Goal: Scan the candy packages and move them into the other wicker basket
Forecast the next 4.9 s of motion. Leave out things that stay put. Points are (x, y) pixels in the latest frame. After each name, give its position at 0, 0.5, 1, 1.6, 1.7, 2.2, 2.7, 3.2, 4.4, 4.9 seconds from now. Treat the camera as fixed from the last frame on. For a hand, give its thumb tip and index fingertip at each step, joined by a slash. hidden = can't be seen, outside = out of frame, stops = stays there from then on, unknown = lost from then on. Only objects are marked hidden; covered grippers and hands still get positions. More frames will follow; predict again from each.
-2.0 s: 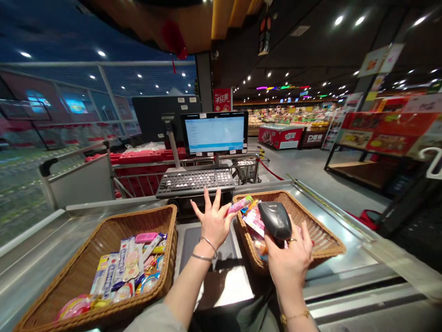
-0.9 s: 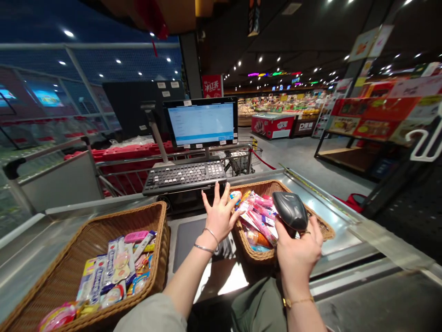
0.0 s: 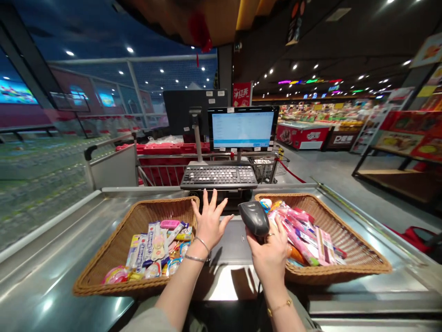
black barcode scanner: (254, 219) (219, 224) (210, 226) (208, 227) (208, 228) (209, 227) (209, 227) (211, 227) stops
left hand: (230, 215)/(227, 200) (198, 224)/(193, 209) (177, 230)/(173, 219) (157, 248)/(161, 232) (156, 252)/(161, 235) (158, 263)/(166, 239) (164, 263)/(164, 237) (164, 257)/(164, 244) (156, 240)/(150, 229) (171, 239)/(161, 234)
right hand: (250, 230)/(257, 219) (217, 236)/(222, 224) (210, 239)/(212, 232) (207, 238)/(210, 234) (207, 238)/(210, 234) (208, 238)/(211, 235) (208, 239)/(211, 235) (210, 238)/(213, 234) stops

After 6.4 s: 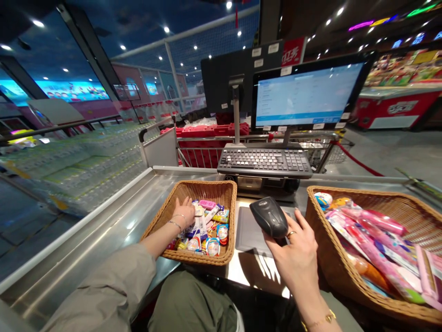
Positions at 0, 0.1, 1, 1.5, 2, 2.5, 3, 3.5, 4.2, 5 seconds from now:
black barcode scanner: (269, 218) (270, 218) (276, 218) (282, 217) (286, 219) (287, 220) (287, 220) (286, 219) (313, 223) outside
cream and pink lollipop package: (198, 212) (199, 212) (223, 195) (247, 191) (262, 190) (264, 191) (264, 190) (264, 190) (279, 191) (344, 220)
left hand: (193, 217)/(196, 209) (194, 213)/(196, 209) (217, 201)/(221, 189) (241, 197)/(243, 186) (257, 195)/(256, 176) (260, 197)/(262, 182) (259, 197)/(262, 184) (259, 196)/(262, 183) (275, 198)/(279, 185) (353, 226)/(367, 214)
right hand: (269, 231)/(272, 226) (270, 231)/(272, 225) (275, 232)/(278, 222) (282, 232)/(285, 220) (286, 232)/(290, 224) (287, 235)/(292, 224) (288, 235)/(291, 225) (288, 235)/(290, 224) (312, 237)/(325, 221) outside

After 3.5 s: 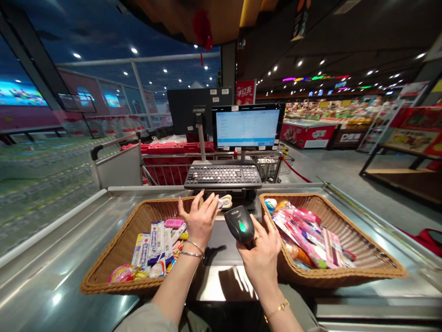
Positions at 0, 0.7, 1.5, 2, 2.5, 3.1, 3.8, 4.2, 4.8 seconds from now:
black barcode scanner: (240, 224) (256, 224) (339, 228) (347, 231) (296, 224) (247, 218) (224, 221) stops
cream and pink lollipop package: (224, 202) (235, 201) (280, 219) (289, 247) stops
white and blue milk candy package: (160, 238) (160, 238) (160, 238) (160, 238) (160, 238) (160, 238) hidden hidden (158, 229)
left hand: (219, 208)/(220, 196) (230, 207)/(232, 196) (282, 221)/(287, 210) (291, 230)/(295, 212) (258, 220)/(259, 204) (204, 217)/(202, 201) (171, 230)/(177, 218) (171, 234)/(171, 229) (178, 242)/(175, 231)
right hand: (242, 238)/(243, 228) (257, 235)/(263, 220) (326, 236)/(338, 234) (331, 235)/(343, 238) unknown

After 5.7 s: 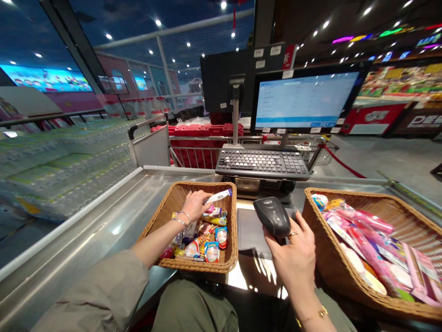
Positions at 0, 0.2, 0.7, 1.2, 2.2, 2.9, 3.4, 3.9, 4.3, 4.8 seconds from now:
black barcode scanner: (273, 217) (274, 217) (277, 219) (283, 221) (279, 224) (281, 223) (303, 224) (345, 231) (377, 236) (422, 246)
white and blue milk candy package: (219, 196) (221, 193) (234, 188) (246, 189) (254, 188) (254, 188) (261, 187) (282, 190) (298, 194) (318, 197)
left hand: (211, 203)/(212, 197) (211, 199)/(213, 193) (224, 195)/(226, 190) (238, 197)/(238, 191) (246, 198)/(246, 191) (246, 196)/(247, 190) (254, 197)/(255, 191) (276, 201)/(275, 194) (293, 205)/(291, 198) (314, 206)/(314, 198)
right hand: (268, 228)/(274, 220) (269, 229)/(276, 219) (272, 231)/(279, 222) (281, 234)/(287, 221) (281, 239)/(282, 228) (283, 238)/(285, 226) (303, 238)/(309, 224) (341, 244)/(347, 233) (366, 248)/(382, 237) (409, 258)/(436, 252)

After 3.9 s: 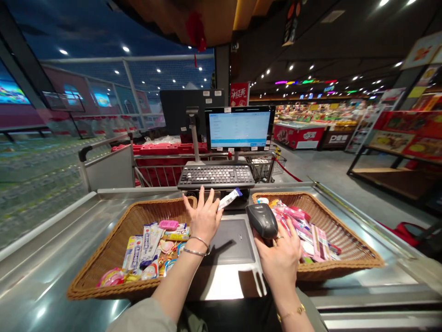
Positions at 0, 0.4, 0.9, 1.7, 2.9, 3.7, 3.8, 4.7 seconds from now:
black barcode scanner: (262, 221) (280, 221) (302, 222) (344, 229) (273, 218) (230, 221) (228, 222) (221, 224)
white and blue milk candy package: (229, 198) (240, 199) (254, 200) (288, 213) (311, 237) stops
left hand: (222, 207)/(222, 202) (233, 209)/(233, 204) (248, 207)/(249, 201) (278, 205)/(286, 202) (231, 214)/(226, 199) (177, 228)/(178, 218) (174, 232)/(176, 221) (171, 242)/(176, 238)
right hand: (259, 231)/(265, 223) (273, 231)/(283, 221) (296, 232)/(310, 225) (327, 230)/(340, 236) (265, 229)/(275, 224) (224, 232)/(231, 227) (222, 233)/(229, 227) (217, 234)/(225, 226)

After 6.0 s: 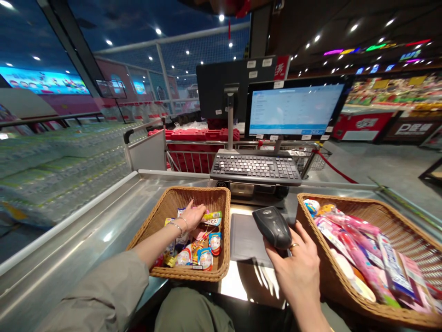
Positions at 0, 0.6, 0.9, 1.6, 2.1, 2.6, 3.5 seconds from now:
black barcode scanner: (272, 227) (278, 230) (281, 231) (290, 232) stops
yellow candy stick: (212, 216) (212, 204) (223, 204) (253, 204) (264, 207) (268, 207) (271, 208)
left hand: (205, 219)/(205, 216) (202, 205)/(204, 201) (211, 205)/(211, 201) (237, 205)/(235, 201) (247, 208)/(245, 200) (248, 209)/(247, 201) (251, 208)/(250, 200)
right hand: (269, 240)/(274, 232) (274, 243)/(281, 232) (279, 244)/(285, 232) (289, 246)/(295, 233) stops

